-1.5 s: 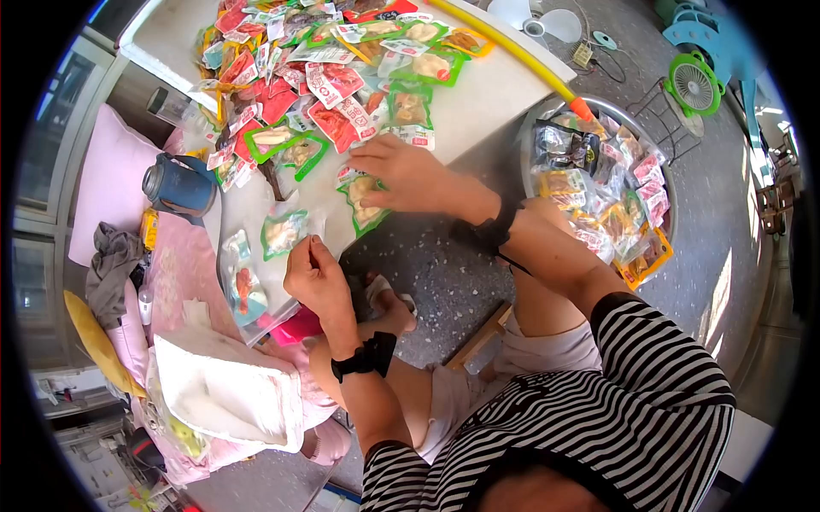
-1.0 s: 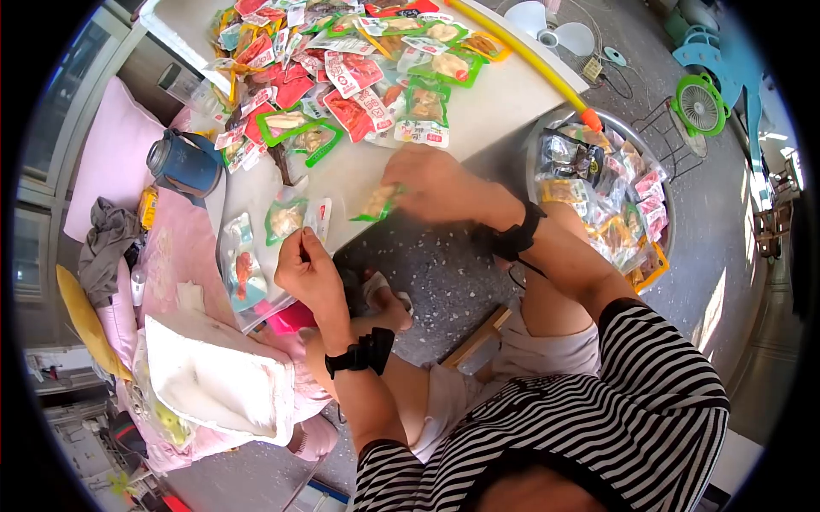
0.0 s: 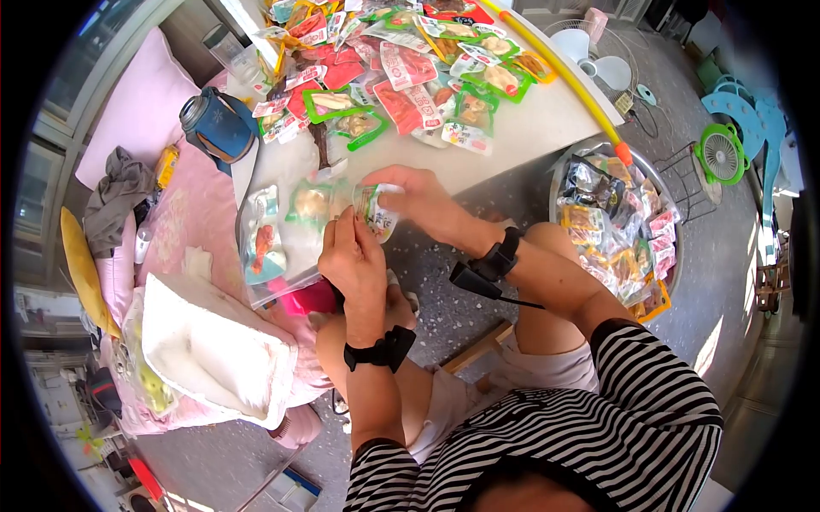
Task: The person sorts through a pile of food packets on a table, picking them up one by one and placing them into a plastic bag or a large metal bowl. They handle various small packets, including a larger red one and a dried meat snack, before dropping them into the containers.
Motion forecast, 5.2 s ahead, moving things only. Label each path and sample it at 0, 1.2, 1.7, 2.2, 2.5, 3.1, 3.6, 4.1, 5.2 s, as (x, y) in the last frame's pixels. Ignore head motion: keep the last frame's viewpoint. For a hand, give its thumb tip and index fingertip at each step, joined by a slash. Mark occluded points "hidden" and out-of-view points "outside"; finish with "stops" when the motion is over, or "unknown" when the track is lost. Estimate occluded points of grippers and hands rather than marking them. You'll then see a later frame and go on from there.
clear zip plastic bag: (323, 202) (316, 219) (302, 223) (314, 224) (315, 221) (308, 222) (302, 222) (312, 217) (309, 216)
green-edged snack packet: (373, 209) (312, 219) (294, 223) (306, 226) (306, 224) (304, 226) (294, 228) (296, 226) (295, 237)
green-edged snack packet: (471, 118) (471, 118) (471, 118) (471, 117) (467, 115) (441, 203) (384, 229) (362, 218) (315, 201)
left hand: (356, 220)/(352, 207) (357, 221)/(352, 205) (351, 225)/(349, 212) (356, 222)/(353, 210) (361, 218)/(354, 207) (358, 218)/(354, 206) (339, 221)/(333, 212) (346, 227)/(341, 214) (355, 220)/(354, 210)
right hand: (382, 202)/(365, 184) (360, 211)/(348, 209) (348, 231)/(334, 234) (468, 130)/(492, 120) (471, 134)/(497, 113) (466, 193)/(452, 193) (396, 223)/(379, 214) (373, 203)/(372, 209) (349, 226)/(344, 215)

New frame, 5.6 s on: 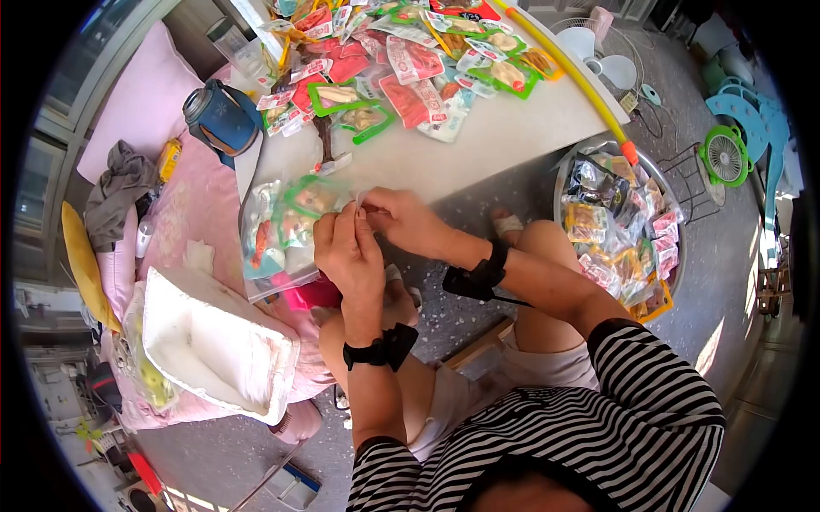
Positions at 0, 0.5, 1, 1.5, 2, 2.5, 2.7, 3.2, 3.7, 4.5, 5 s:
clear zip plastic bag: (311, 209) (302, 208) (345, 234) (399, 191) (404, 190) (404, 221) (422, 260) (663, 260) (604, 260) stops
left hand: (358, 215)/(355, 204) (341, 214)/(341, 205) (309, 206)/(314, 201) (458, 255)/(364, 161) (342, 192)/(352, 180) (348, 200)/(350, 198) (384, 216)/(380, 209) (431, 216)/(434, 197) (424, 212)/(430, 205) (338, 243)/(338, 229) (237, 362)/(232, 357)
right hand: (367, 218)/(354, 205) (370, 211)/(354, 203) (390, 213)/(376, 197) (423, 130)/(423, 135) (445, 129)/(443, 129) (438, 202)/(438, 196) (458, 258)/(463, 237) (687, 251)/(672, 253) (602, 302)/(600, 298) (616, 232)/(547, 224) (391, 175)/(386, 185)

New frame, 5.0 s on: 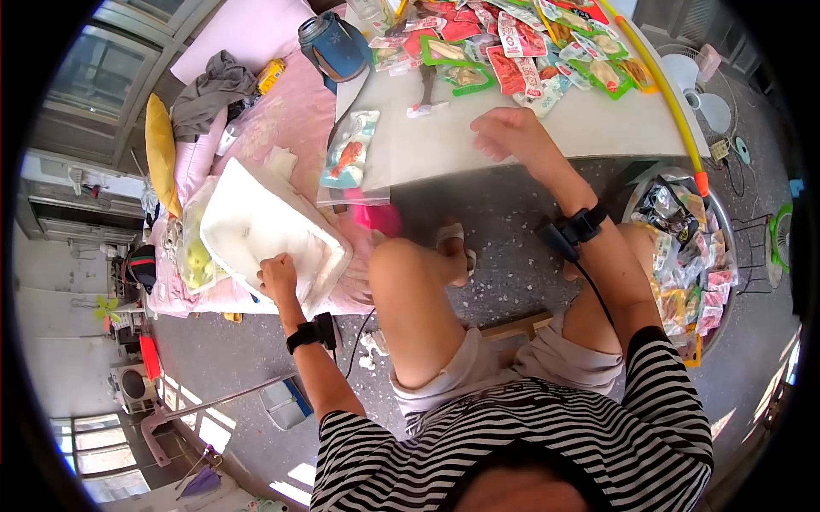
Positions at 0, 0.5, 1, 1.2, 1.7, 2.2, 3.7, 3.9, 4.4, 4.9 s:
clear zip plastic bag: (263, 243) (267, 240) (323, 181) (398, 109) (441, 121) (433, 124) (418, 116) stops
green-edged snack packet: (466, 78) (466, 78) (466, 78) (466, 78) (466, 78) (466, 78) (472, 87) (494, 105) (504, 116) (518, 125)
left hand: (286, 261)/(282, 256) (295, 258)/(291, 253) (308, 167)/(318, 176) (420, 116)/(425, 123) (482, 156)/(471, 151) (448, 136)/(447, 140) (414, 143)/(419, 131) (412, 142)/(414, 130) (424, 140)/(422, 130) (425, 140)/(424, 129)
right hand: (479, 122)/(473, 132) (500, 125)/(495, 134) (484, 134)/(482, 146) (477, 130)/(470, 140) (473, 120)/(480, 133) (462, 116)/(473, 130) (484, 106)/(482, 108) (527, 114)/(520, 121) (496, 139)/(503, 107) (521, 150)/(530, 135)

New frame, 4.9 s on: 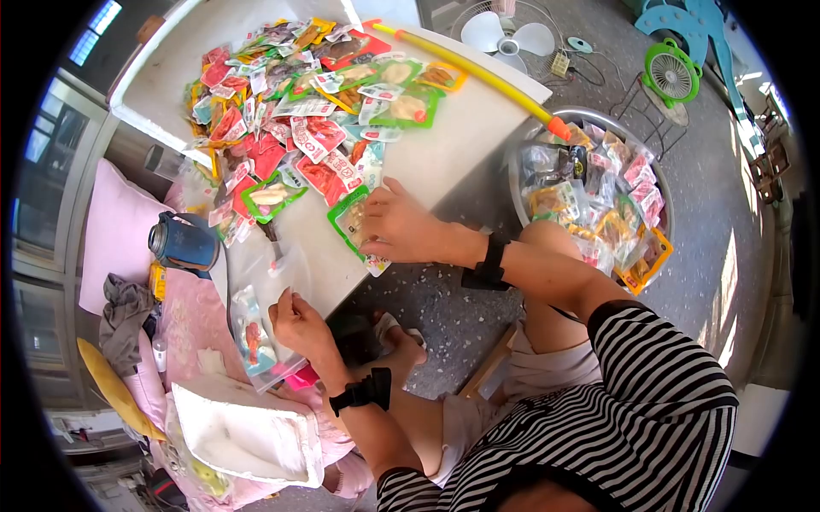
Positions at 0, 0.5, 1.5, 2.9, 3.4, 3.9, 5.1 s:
clear zip plastic bag: (274, 279) (276, 278) (266, 282) (280, 288) (274, 290) (282, 295) (269, 300)
green-edged snack packet: (357, 227) (357, 231) (343, 249) (318, 268) (297, 275) (286, 285) (267, 294)
left hand: (293, 298)/(287, 290) (298, 297)/(291, 287) (291, 299)/(284, 290) (318, 291)/(308, 272) (310, 294)/(299, 272) (322, 293)/(313, 272) (322, 304)/(319, 301)
right hand: (371, 254)/(370, 234) (376, 233)/(373, 208) (355, 256)/(352, 228) (341, 252)/(340, 227) (327, 260)/(327, 260) (324, 285)/(322, 290) (250, 252)/(243, 244)

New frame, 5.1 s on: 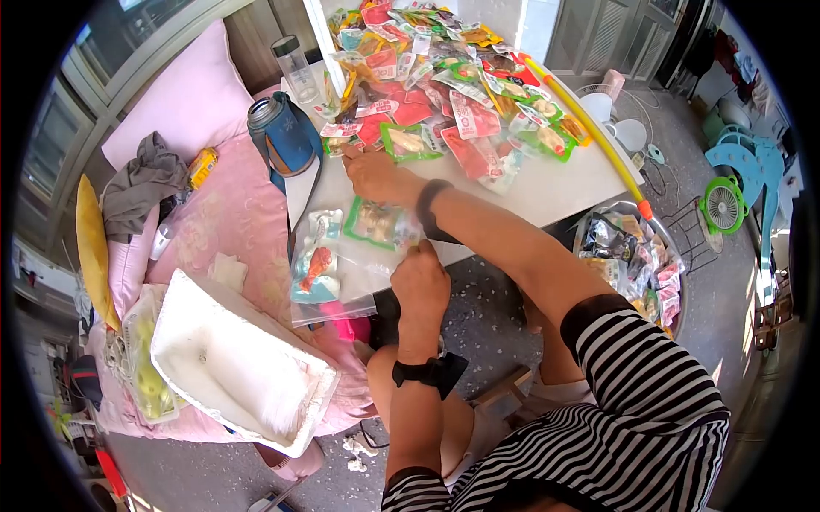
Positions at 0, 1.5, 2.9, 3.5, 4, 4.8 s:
clear zip plastic bag: (372, 230) (418, 215) (392, 244) (417, 240) (420, 236) (422, 235)
green-edged snack packet: (378, 223) (418, 211) hidden hidden hidden hidden
green-edged snack packet: (342, 147) (487, 223) (401, 242) (419, 241) stops
green-edged snack packet with white label: (546, 138) (546, 138) (546, 138) (554, 137) (551, 164) (568, 164)
left hand: (428, 259)/(427, 256) (450, 238)/(448, 223) (432, 236)/(429, 229) (466, 250)/(463, 250) stops
right hand: (359, 180)/(353, 169) (492, 215)/(487, 218) (439, 263)/(437, 272) (575, 159)/(573, 142) (575, 160)/(579, 153) (559, 136)/(557, 132)

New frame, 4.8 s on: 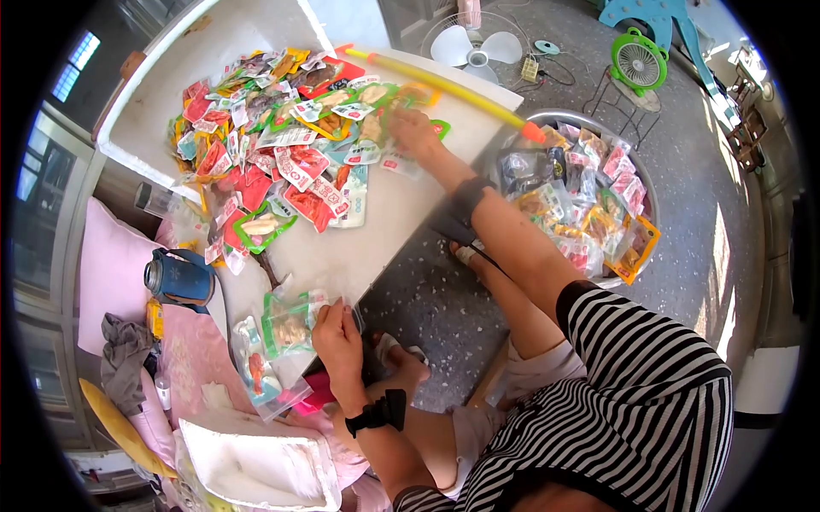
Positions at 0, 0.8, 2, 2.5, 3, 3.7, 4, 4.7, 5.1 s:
clear zip plastic bag: (295, 321) (281, 329) (283, 334) (278, 333) (282, 334) (290, 316) (306, 305) (429, 279) (595, 198)
green-edged snack packet: (291, 329) (280, 344) (271, 355) (271, 353) (280, 354) (288, 340) hidden hidden hidden
green-edged snack packet: (405, 106) (355, 308) (293, 325) (281, 324) (276, 324) (287, 307) hidden hidden hidden
left hand: (344, 309)/(344, 306) (316, 322)/(306, 309) (323, 322)/(310, 307) (318, 325)/(306, 311) (318, 320)/(311, 308) (354, 310)/(328, 286) (336, 322)/(329, 304) (319, 341)/(306, 326) (339, 324)/(332, 313)
right hand: (387, 124)/(388, 118) (344, 292)/(335, 286) (329, 311)/(306, 302) (327, 309)/(322, 296) (318, 307)/(315, 302) (311, 271)/(320, 268) (307, 256)/(323, 264) (429, 256)/(427, 276) (586, 241)/(590, 236)

